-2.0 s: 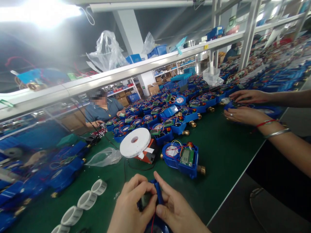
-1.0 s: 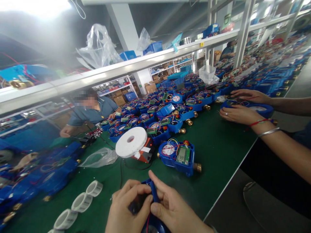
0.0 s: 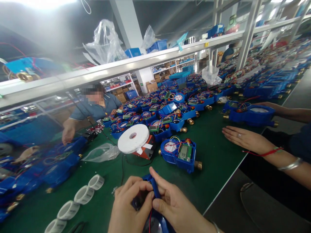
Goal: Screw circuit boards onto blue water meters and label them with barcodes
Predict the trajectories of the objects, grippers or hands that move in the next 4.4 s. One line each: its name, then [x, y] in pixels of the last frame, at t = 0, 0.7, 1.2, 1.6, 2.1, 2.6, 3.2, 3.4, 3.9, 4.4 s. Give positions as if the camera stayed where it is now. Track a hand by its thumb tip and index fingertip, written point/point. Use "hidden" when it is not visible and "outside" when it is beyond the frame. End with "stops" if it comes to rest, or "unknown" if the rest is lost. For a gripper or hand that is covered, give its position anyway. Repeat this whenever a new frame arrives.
blue water meter: [153, 207] [151, 217] [151, 225] [149, 231] outside [146, 232] [145, 232] [147, 232] stops
left hand: [151, 192]/[152, 193] [140, 196]/[143, 181] [137, 198]/[145, 184] [137, 200]/[144, 186] [132, 201]/[138, 187] [134, 200]/[139, 199] [139, 197]/[142, 194] [138, 200]/[141, 194] [137, 200]/[142, 197] [138, 200]/[144, 197]
right hand: [153, 203]/[148, 166] [157, 197]/[149, 172] [158, 196]/[146, 175] [155, 194]/[148, 175] [148, 191]/[146, 178] [146, 196]/[145, 178] [150, 199]/[144, 174] [153, 199]/[142, 178] [148, 196]/[144, 179] [146, 195]/[145, 178]

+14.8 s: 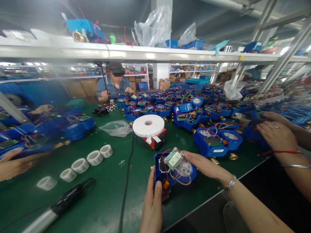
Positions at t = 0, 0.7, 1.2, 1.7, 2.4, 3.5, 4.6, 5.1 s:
blue water meter: [174, 171] [158, 191] [153, 198] [153, 198] [153, 198] [159, 174] [157, 176] [157, 176]
green circuit board: [173, 159] [171, 175] [166, 173] [148, 169] [147, 170] hidden [154, 189] [152, 190]
left hand: [158, 177]/[153, 168] [143, 177]/[139, 168] [143, 191]/[130, 174] [146, 172]/[123, 162] [141, 168]/[138, 154] [147, 204]/[139, 176] [96, 156]/[99, 153] [107, 146]/[106, 146]
right hand: [184, 154]/[176, 153] [169, 196]/[167, 179] [170, 185]/[170, 182] [158, 177]/[157, 160] [157, 179]/[157, 172] unknown

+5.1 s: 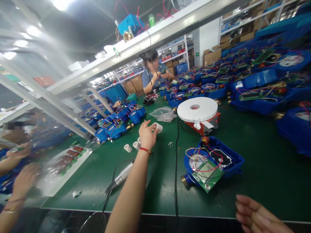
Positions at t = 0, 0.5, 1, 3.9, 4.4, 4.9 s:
roll of barcode labels: [158, 128] [199, 213] [218, 224] [157, 133] stops
white barcode label: hidden hidden hidden hidden [152, 193] [208, 224]
left hand: [158, 129]/[157, 129] [189, 225]/outside outside unknown

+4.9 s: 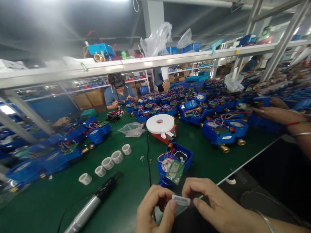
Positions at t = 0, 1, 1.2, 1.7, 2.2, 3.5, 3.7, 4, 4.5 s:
blue water meter: [174, 165] [175, 165] [176, 167] [182, 172] [183, 175] [172, 176] stops
green circuit board: [174, 171] [174, 171] [174, 171] [167, 158] [169, 158] hidden hidden hidden hidden
white barcode label: [181, 201] [168, 165] [157, 158] [147, 146] [149, 141] [174, 184] [173, 183] stops
left hand: [176, 198]/[176, 203] [189, 186]/[171, 175] [177, 178]/[159, 165] [161, 157]/[148, 148] [162, 155]/[150, 145] [167, 185]/[168, 185] [166, 183]/[167, 183] stops
right hand: [191, 200]/[189, 209] [175, 141]/[172, 143] [175, 143]/[172, 144] [194, 160]/[187, 158] [193, 161]/[190, 165] [179, 160]/[174, 164] [179, 161]/[175, 164] [178, 161]/[173, 164] [178, 162]/[172, 164]

